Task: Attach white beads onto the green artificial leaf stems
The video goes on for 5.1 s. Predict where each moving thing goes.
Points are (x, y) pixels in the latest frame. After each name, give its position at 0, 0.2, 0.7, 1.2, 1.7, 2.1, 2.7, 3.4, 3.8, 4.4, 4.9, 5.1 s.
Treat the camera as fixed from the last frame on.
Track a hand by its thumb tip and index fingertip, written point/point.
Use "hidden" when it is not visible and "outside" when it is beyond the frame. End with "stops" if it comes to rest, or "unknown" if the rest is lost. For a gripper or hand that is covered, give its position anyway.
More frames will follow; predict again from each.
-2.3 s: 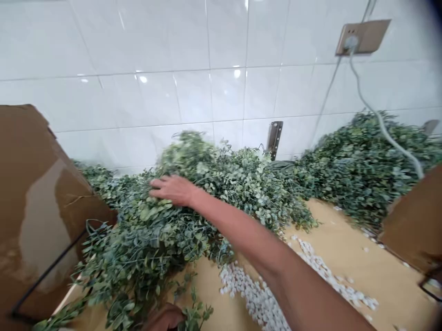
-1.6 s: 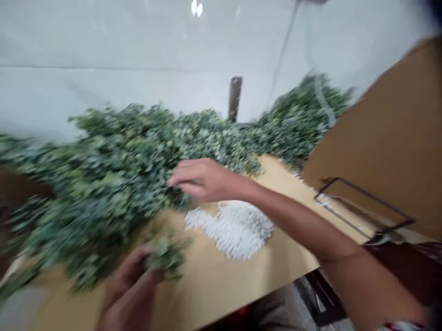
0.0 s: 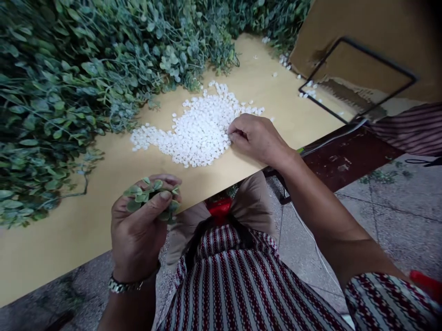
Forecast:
small green artificial leaf sprig: (151, 196) (172, 186) (190, 168) (196, 176) (194, 171) (194, 175) (206, 182) (206, 185) (207, 185) (210, 185) (212, 185) (206, 185)
small white bead: hidden hidden hidden hidden (234, 146) (245, 148) (234, 181) (228, 186) (227, 187) (225, 189) (225, 185) (221, 184)
left hand: (174, 192)/(174, 194) (192, 186)/(187, 187) (211, 166)/(200, 167) (214, 177)/(210, 164) (210, 172)/(210, 167) (213, 174)/(214, 179) (224, 185)/(224, 188) (217, 189)/(219, 192) (216, 190)/(218, 195) (223, 188)/(217, 200) (216, 180)/(214, 185) (216, 178)/(217, 185)
right hand: (239, 136)/(230, 140) (247, 136)/(237, 138) (237, 139)/(234, 146) (239, 146)/(241, 149) (242, 146)/(240, 150) (246, 151)/(248, 152) (233, 182)/(235, 182) (228, 186)/(229, 187) (227, 187)/(228, 189) (223, 187)/(228, 190) (233, 184)/(231, 188) (243, 150)/(240, 153)

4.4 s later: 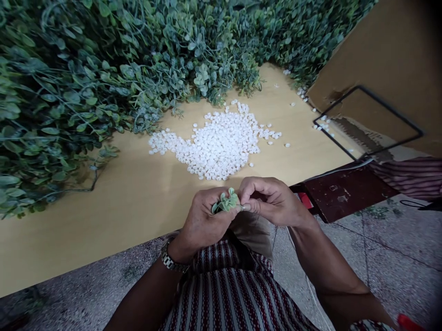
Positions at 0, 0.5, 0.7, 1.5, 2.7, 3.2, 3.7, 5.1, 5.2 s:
small green artificial leaf sprig: (227, 201) (230, 202) (224, 201) (233, 205) (236, 209) stops
small white bead: (251, 165) (251, 165) (251, 165) (259, 201) (253, 211) (253, 212) (253, 215) (247, 213) (246, 212)
left hand: (241, 207)/(234, 218) (237, 198)/(233, 202) (237, 196)/(236, 202) (248, 205)/(249, 211) (244, 210)/(245, 224) (245, 212)/(246, 226) (245, 214)/(245, 228) (247, 209)/(242, 225) (244, 210)/(243, 221)
right hand: (241, 206)/(245, 209) (250, 204)/(249, 208) (263, 170)/(259, 173) (257, 202)/(260, 201) (255, 214)/(254, 211) (255, 216)/(254, 212) (255, 219)/(255, 217) (249, 213)/(252, 212) (247, 212)/(251, 211)

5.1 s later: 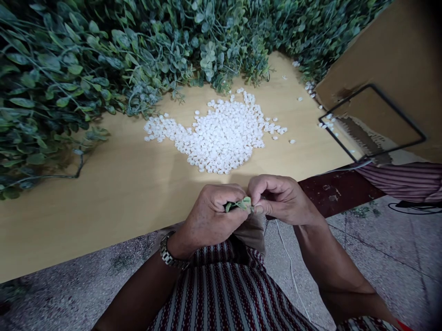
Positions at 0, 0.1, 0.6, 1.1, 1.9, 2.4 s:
small green artificial leaf sprig: (239, 205) (238, 204) (237, 195) (239, 204) (247, 210) (248, 209)
small white bead: (291, 142) (291, 142) (291, 134) (272, 173) (257, 197) (257, 197)
left hand: (252, 205)/(246, 222) (248, 206)/(247, 218) (242, 185)/(240, 199) (235, 185)/(241, 196) (249, 197)/(249, 212) (245, 199)/(248, 215)
right hand: (254, 209)/(257, 209) (252, 208)/(255, 207) (295, 138)/(292, 140) (271, 171)/(272, 171) (255, 196)/(255, 198) (257, 198)/(255, 199)

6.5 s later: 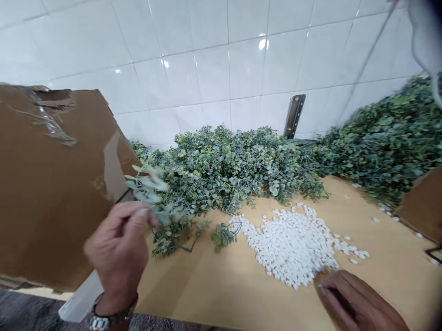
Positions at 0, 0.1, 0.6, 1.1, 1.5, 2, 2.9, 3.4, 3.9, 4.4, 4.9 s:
green artificial stem with pale round leaves: (151, 191) (198, 202) (230, 273) (231, 254) (228, 290) (285, 306) outside outside outside outside outside
small white bead: hidden hidden (324, 282) (322, 281) (320, 281) (324, 277) (346, 308) (336, 318) (341, 322) outside outside
left hand: (151, 210)/(154, 208) (186, 228)/(189, 227) (220, 275)/(227, 266) (234, 270)/(235, 271) (224, 275)/(228, 272) (290, 286)/(288, 271) (331, 311)/(323, 310) (337, 321)/(333, 330) (338, 327)/outside (336, 323)/outside outside

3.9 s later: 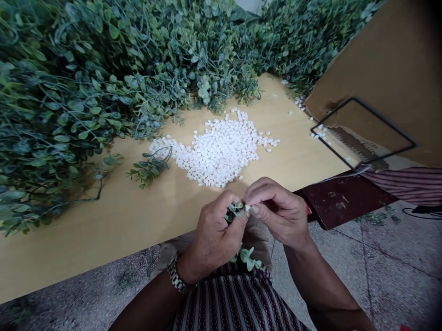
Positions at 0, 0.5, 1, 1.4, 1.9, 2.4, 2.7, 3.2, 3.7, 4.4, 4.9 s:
green artificial stem with pale round leaves: (240, 234) (235, 236) (234, 238) (236, 239) (236, 240) (235, 242) (235, 243) (235, 242) (235, 245) (237, 242) (237, 240)
small white bead: (247, 208) (257, 209) (257, 214) (257, 215) (257, 217) (258, 218) (256, 218) (260, 219) (257, 222) (254, 219) (253, 217)
left hand: (245, 210)/(242, 218) (244, 208)/(245, 213) (244, 214)/(248, 218) (244, 215)/(249, 220) (242, 215)/(248, 222) (243, 217)/(249, 224) (242, 219)/(248, 226) (241, 219)/(248, 227) (243, 221)/(251, 229) (242, 217)/(249, 228) (243, 215)/(247, 225)
right hand: (250, 207)/(250, 209) (257, 208)/(257, 210) (258, 213)/(257, 214) (258, 215)/(257, 215) (257, 216)/(256, 216) (259, 217)/(257, 216) (257, 218)/(256, 217) (260, 220)/(257, 219) (258, 223)/(255, 221) (255, 217)/(251, 219) (252, 215)/(251, 218)

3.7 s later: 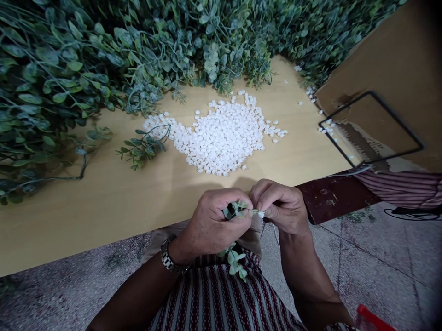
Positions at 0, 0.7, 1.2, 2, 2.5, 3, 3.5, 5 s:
green artificial stem with pale round leaves: (235, 236) (237, 233) (238, 231) (238, 230) (246, 233) (249, 225) (238, 227) (232, 238)
small white bead: (261, 214) (257, 210) (256, 208) (254, 204) hidden hidden hidden hidden
small white bead: (244, 167) (244, 167) (244, 167) (244, 167) (244, 167) (244, 167) (244, 167) (255, 203)
left hand: (245, 212)/(253, 221) (244, 208)/(251, 219) (246, 206)/(250, 217) (246, 204)/(251, 215) (249, 205)/(242, 214) (255, 208)/(255, 206) (245, 199)/(249, 208) (242, 207)/(238, 227)
right hand: (262, 215)/(260, 213) (258, 208)/(254, 210) (254, 207)/(254, 209) (254, 206)/(257, 206) (253, 206)/(253, 203) (258, 200)/(262, 206) (257, 181)/(252, 182) (256, 201)/(254, 203)

